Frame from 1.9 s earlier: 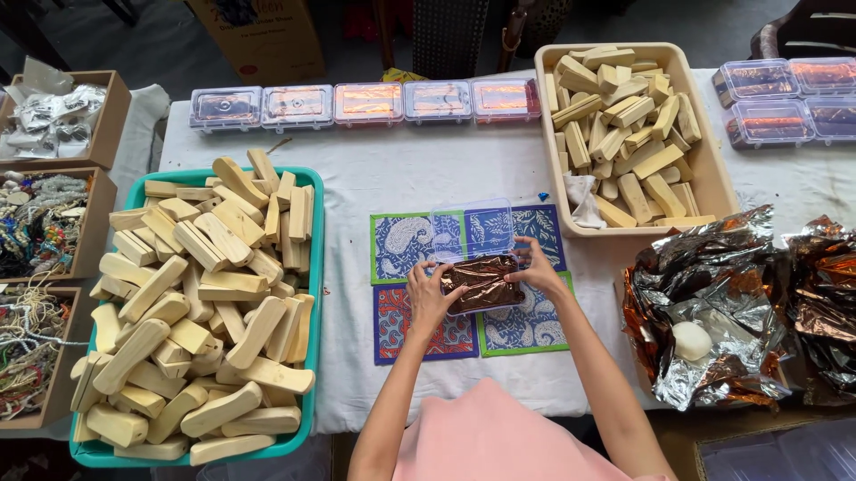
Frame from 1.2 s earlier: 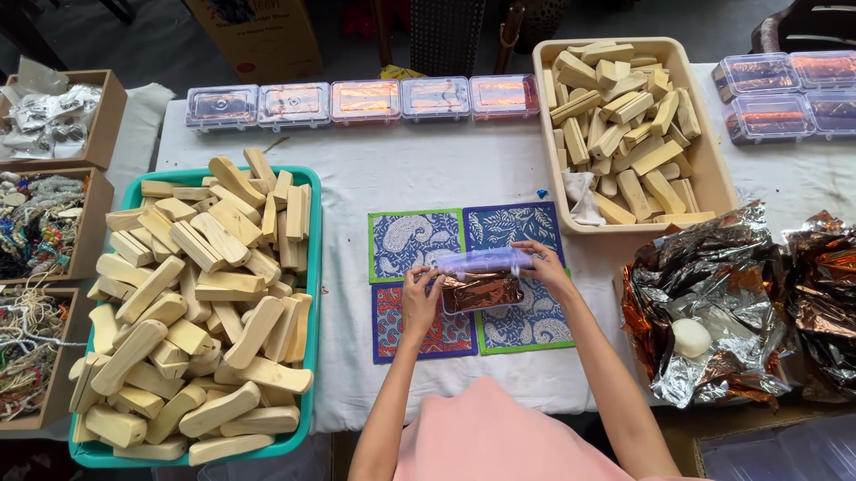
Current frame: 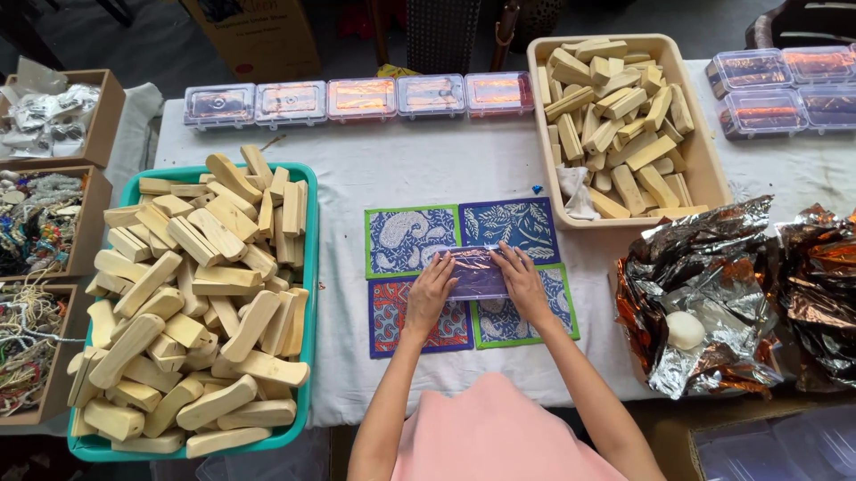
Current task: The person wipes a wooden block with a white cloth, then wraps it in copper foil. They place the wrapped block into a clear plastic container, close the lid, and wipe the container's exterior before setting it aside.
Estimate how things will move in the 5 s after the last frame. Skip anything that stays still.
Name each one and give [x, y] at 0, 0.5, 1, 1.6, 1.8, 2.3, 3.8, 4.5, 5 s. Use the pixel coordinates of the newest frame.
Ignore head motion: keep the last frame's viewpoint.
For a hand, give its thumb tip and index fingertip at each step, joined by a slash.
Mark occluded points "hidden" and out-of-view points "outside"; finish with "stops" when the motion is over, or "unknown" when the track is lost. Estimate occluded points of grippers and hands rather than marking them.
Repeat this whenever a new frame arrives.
white cloth: [575, 191] [575, 191] [575, 191] [575, 191] [575, 191] [575, 191] [492, 235] [469, 263] [475, 278]
left hand: [453, 281]/[453, 259] [468, 307]/[455, 260] [467, 308]/[455, 262] [464, 306]/[455, 265] [476, 313]/[451, 270] [495, 353]/[473, 290] [477, 317]/[460, 286] [457, 307]/[429, 269] [453, 307]/[429, 269]
right hand: [504, 272]/[491, 252] [489, 310]/[494, 251] [489, 312]/[493, 251] [488, 308]/[495, 251] [488, 304]/[502, 252] [498, 301]/[502, 256] [525, 237]/[527, 214] [455, 271]/[466, 235] [467, 292]/[470, 260]

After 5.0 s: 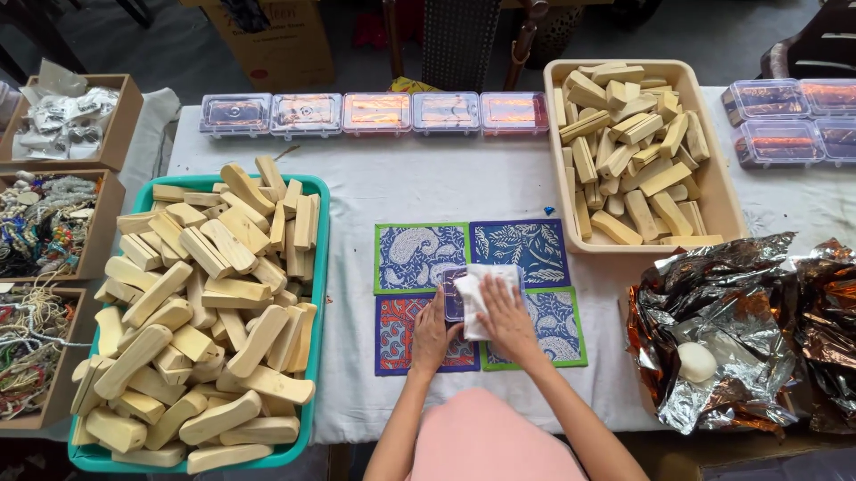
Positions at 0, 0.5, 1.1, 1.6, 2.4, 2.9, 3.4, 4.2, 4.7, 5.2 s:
clear plastic container with foil-wrapped block: [479, 294] [486, 292] [480, 290] [483, 302] [483, 301] [482, 305] [492, 305] [482, 303] [478, 299] [476, 298]
white cloth: [484, 298] [458, 280] [507, 279] [491, 286] [498, 290] [499, 294] [460, 310] [511, 311] [530, 313] [602, 214]
left hand: [460, 326]/[437, 287] [460, 324]/[437, 290] [468, 305]/[439, 280] [468, 315]/[444, 284] [465, 312]/[444, 287] [478, 329]/[444, 289] [454, 326]/[436, 295] [478, 331]/[455, 292] [475, 328]/[449, 292] [474, 327]/[446, 291]
right hand: [475, 312]/[480, 279] [450, 293]/[462, 260] [505, 284]/[528, 259] [496, 273]/[502, 269] [494, 290]/[502, 270] [502, 296]/[507, 270] [458, 329]/[451, 300] [520, 316]/[530, 292] [544, 315]/[543, 300] [580, 236]/[609, 217]

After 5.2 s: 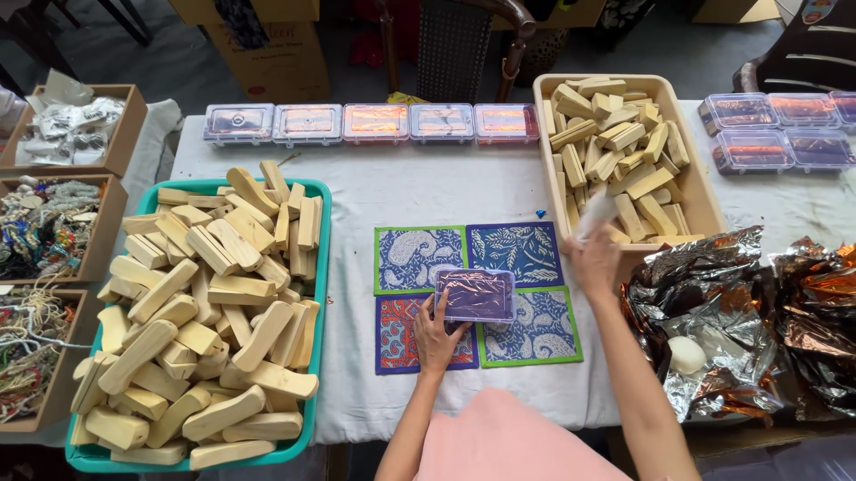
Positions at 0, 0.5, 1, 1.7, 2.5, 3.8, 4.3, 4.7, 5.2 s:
clear plastic container with foil-wrapped block: [473, 295] [475, 290] [476, 290] [473, 276] [464, 145] [512, 76] stops
left hand: [471, 324]/[444, 289] [471, 322]/[444, 286] [472, 320]/[443, 286] [440, 296]/[440, 299] [426, 181]/[426, 186] [477, 110]/[467, 107] [567, 200]/[548, 182] [582, 203]/[561, 187] [584, 201]/[563, 178]
right hand: [574, 235]/[601, 217] [526, 272]/[548, 257] [504, 307]/[510, 290] [510, 289]/[510, 275] [519, 281]/[526, 263] stops

